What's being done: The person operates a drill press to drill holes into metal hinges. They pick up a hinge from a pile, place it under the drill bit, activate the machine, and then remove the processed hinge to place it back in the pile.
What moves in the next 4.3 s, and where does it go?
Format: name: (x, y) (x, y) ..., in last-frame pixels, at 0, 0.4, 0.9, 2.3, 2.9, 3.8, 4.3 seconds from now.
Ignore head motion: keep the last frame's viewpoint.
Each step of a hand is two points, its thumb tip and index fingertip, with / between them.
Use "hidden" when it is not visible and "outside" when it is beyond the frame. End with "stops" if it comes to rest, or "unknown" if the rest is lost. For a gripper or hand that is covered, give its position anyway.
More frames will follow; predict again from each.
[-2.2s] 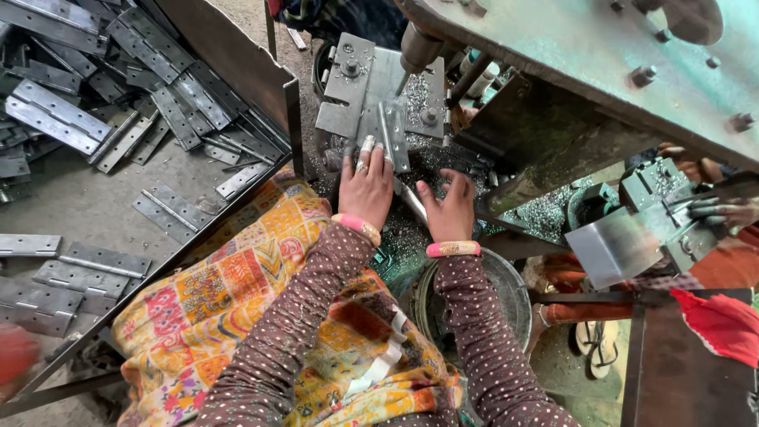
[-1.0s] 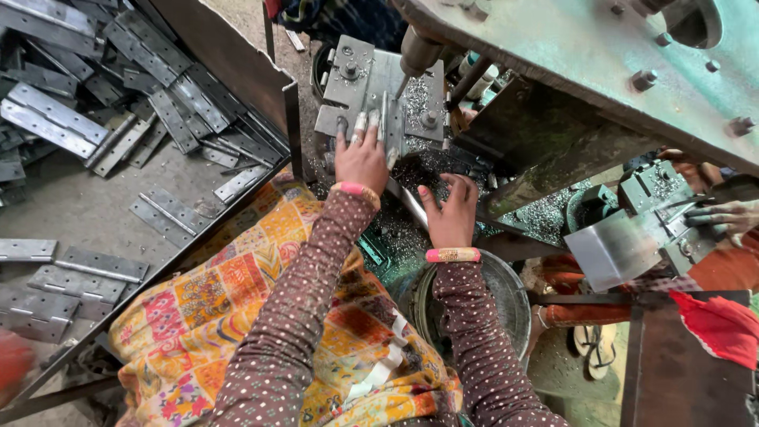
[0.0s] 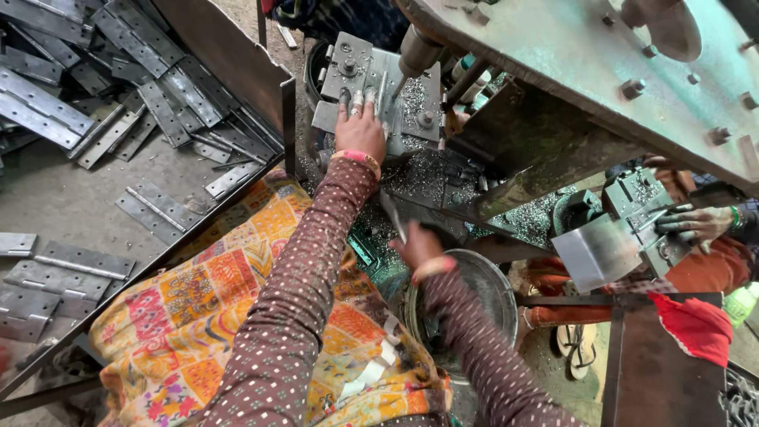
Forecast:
steel hinge: (382, 97) (385, 92) (384, 79) (387, 72) (387, 72) (387, 72) hidden
steel hinge: (163, 114) (163, 114) (163, 114) (134, 129) (352, 147) (384, 117) (379, 101)
left hand: (378, 125)/(372, 120) (377, 129)/(376, 124) (377, 122)/(374, 126) (137, 154)/(103, 147) (340, 153)/(332, 137) (375, 152)/(373, 140) (372, 142)/(368, 137)
right hand: (390, 243)/(408, 236) (396, 232)/(418, 224) (394, 231)/(416, 221) (405, 215)/(424, 205) (404, 209)/(419, 200) (389, 252)/(408, 245) (384, 247)/(403, 245)

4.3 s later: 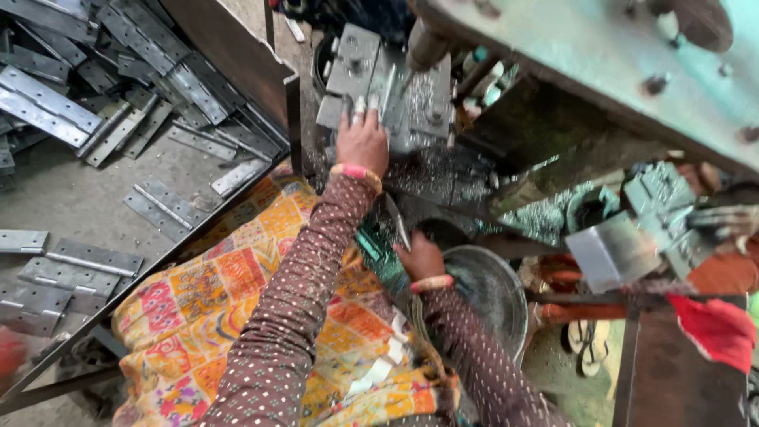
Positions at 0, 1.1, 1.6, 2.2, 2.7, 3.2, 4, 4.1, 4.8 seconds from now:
steel hinge: (387, 94) (394, 82) (396, 70) (393, 163) (382, 121) (388, 112) (391, 96) (389, 95) (396, 71)
metal drill press lever handle: (398, 225) (400, 225) (399, 230) (418, 214) (415, 209) (402, 218) (400, 226) (406, 214) (410, 215)
left hand: (380, 136)/(375, 131) (387, 127)/(386, 125) (386, 110)/(382, 114) (392, 186)/(392, 174) (391, 145)/(376, 113) (385, 137)/(381, 130) (382, 139)/(379, 127) (384, 135)/(380, 127) (386, 117)/(382, 120)
right hand: (393, 242)/(412, 240) (393, 249)/(412, 248) (393, 251)/(410, 246) (429, 187)/(458, 174) (428, 189)/(455, 174) (396, 238)/(420, 225) (395, 250)/(412, 245) (400, 239)/(421, 231) (404, 239)/(426, 235)

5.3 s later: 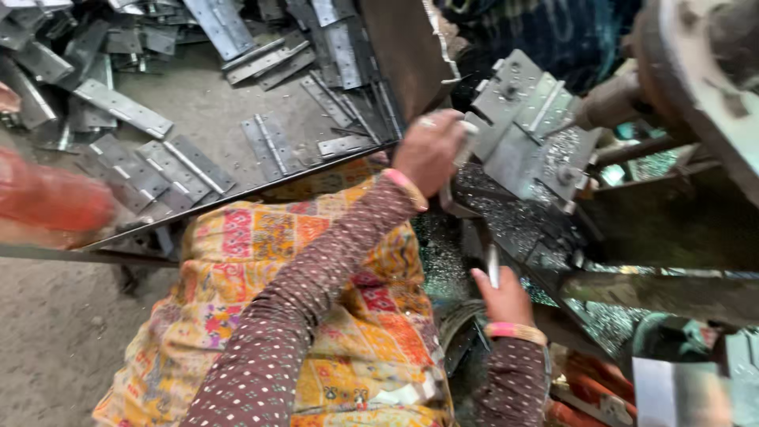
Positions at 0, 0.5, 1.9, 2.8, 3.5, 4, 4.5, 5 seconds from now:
steel hinge: (221, 23) (222, 24) (416, 37) (550, 149) (550, 139) (557, 119) (563, 111) (570, 105)
metal drill press lever handle: (490, 259) (496, 257) (499, 249) (483, 248) (476, 255) (473, 256) (485, 253) (478, 255)
left hand: (460, 143)/(463, 128) (279, 76)/(266, 37) (391, 79)/(389, 55) (527, 170)/(523, 157) (519, 166)/(518, 153) (522, 159)/(520, 157) (523, 144)/(518, 138) (532, 136)/(525, 134)
right hand: (477, 273)/(493, 285) (479, 269)/(492, 280) (483, 260)/(502, 268) (465, 270)/(482, 272) (460, 272)/(479, 281) (462, 270)/(480, 272) (473, 266)/(489, 272) (462, 269)/(479, 276)

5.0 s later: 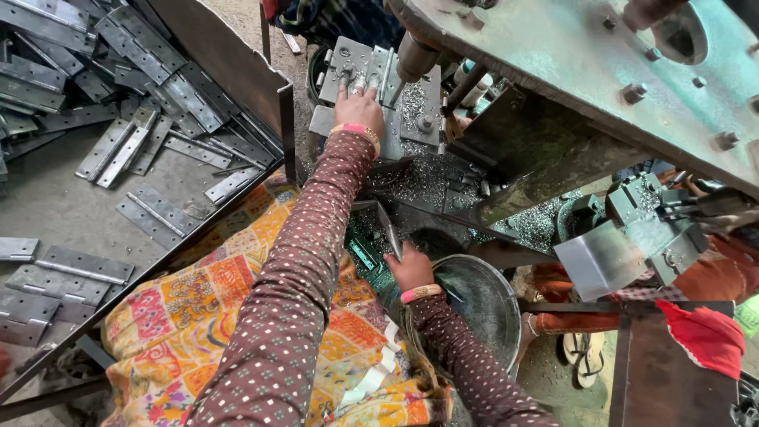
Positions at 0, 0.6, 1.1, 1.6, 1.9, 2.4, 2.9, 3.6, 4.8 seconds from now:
steel hinge: (384, 77) (375, 156) (358, 120) (341, 109) (374, 126) (374, 119) (378, 108) (385, 80) (376, 78)
metal drill press lever handle: (390, 234) (405, 217) (404, 219) (402, 217) (400, 216) (392, 223) (392, 228) (401, 217) (399, 226)
left hand: (374, 115)/(370, 115) (377, 180)/(375, 165) (390, 137)/(384, 122) (366, 135)/(334, 110) (375, 151)/(368, 141) (370, 145)/(365, 137) (370, 144)/(367, 133) (376, 121)/(373, 123) (209, 156)/(193, 144)
right hand: (382, 253)/(401, 252) (414, 197)/(437, 187) (419, 198)/(443, 187) (411, 206)/(432, 196) (402, 209)/(426, 199) (385, 251)/(408, 234) (387, 251)/(407, 240) (394, 241)/(417, 234) (393, 247)/(415, 250)

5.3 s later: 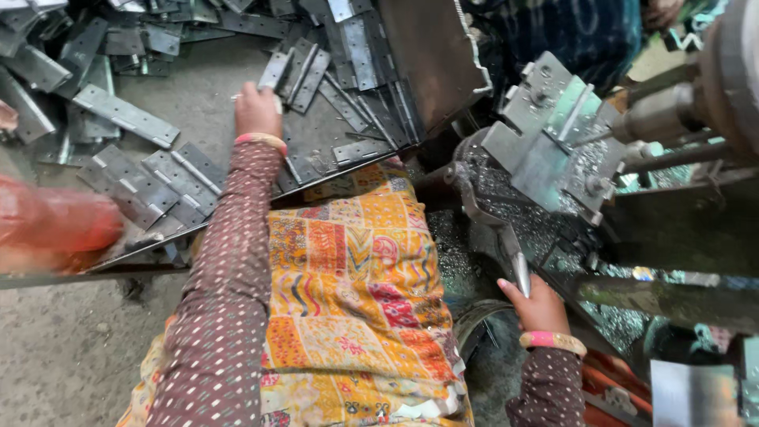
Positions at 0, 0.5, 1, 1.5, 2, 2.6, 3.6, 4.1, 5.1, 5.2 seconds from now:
steel hinge: (273, 74) (518, 118) (551, 163) (554, 158) (563, 137) (573, 122) (550, 196) (519, 138) (552, 138) (553, 138)
metal drill press lever handle: (518, 268) (512, 261) (514, 251) (498, 253) (498, 257) (509, 255) (535, 271) (532, 270) (498, 250) (485, 261)
left hand: (268, 89)/(260, 89) (495, 170)/(500, 141) (532, 196)/(533, 179) (532, 190)/(529, 177) (539, 177)/(532, 166) (555, 155)/(564, 140) (547, 224)/(552, 213) (532, 166)/(516, 142) (543, 168)/(538, 155) (540, 169)/(537, 156)
right hand: (500, 280)/(514, 293) (495, 275)/(516, 282) (495, 274)/(520, 278) (482, 275)/(504, 279) (481, 278)/(502, 282) (488, 277)/(511, 281) (566, 264)/(592, 262) (557, 268)/(580, 266) (486, 277)/(503, 273) (471, 279)/(494, 275)

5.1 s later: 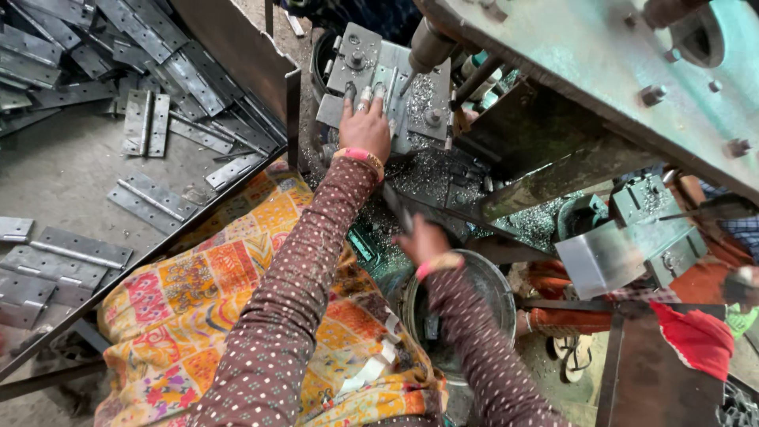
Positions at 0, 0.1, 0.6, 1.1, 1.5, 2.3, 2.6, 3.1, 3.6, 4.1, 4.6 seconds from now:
steel hinge: (389, 100) (389, 99) (392, 85) (400, 69) (394, 72) (394, 72) (394, 72) (394, 72) (394, 72) hidden hidden
steel hinge: (146, 123) (146, 123) (146, 123) (146, 123) (146, 123) (160, 143) (179, 128) (387, 131) (393, 118) (394, 102) (393, 90)
metal drill press lever handle: (400, 212) (394, 227) (393, 225) (403, 223) (406, 228) (406, 223) (409, 219) (404, 215) (399, 228) (398, 230) (393, 231)
left hand: (386, 125)/(381, 117) (384, 127)/(380, 118) (386, 121)/(385, 115) (393, 111)/(390, 113) (309, 136)/(302, 123) (179, 166)/(134, 157) (183, 140)/(176, 135) (387, 170)/(380, 154) (385, 142)/(382, 135) (385, 136)/(383, 124) (389, 128)/(385, 123)
right hand: (398, 240)/(414, 230) (388, 247)/(407, 236) (388, 246)/(407, 242) (400, 245)/(421, 240) (400, 247)/(421, 246) (395, 241)/(414, 243) (401, 240)/(422, 239) (396, 238)/(420, 235) (394, 254)/(413, 252) (393, 252)/(411, 254) (387, 251)/(403, 247)

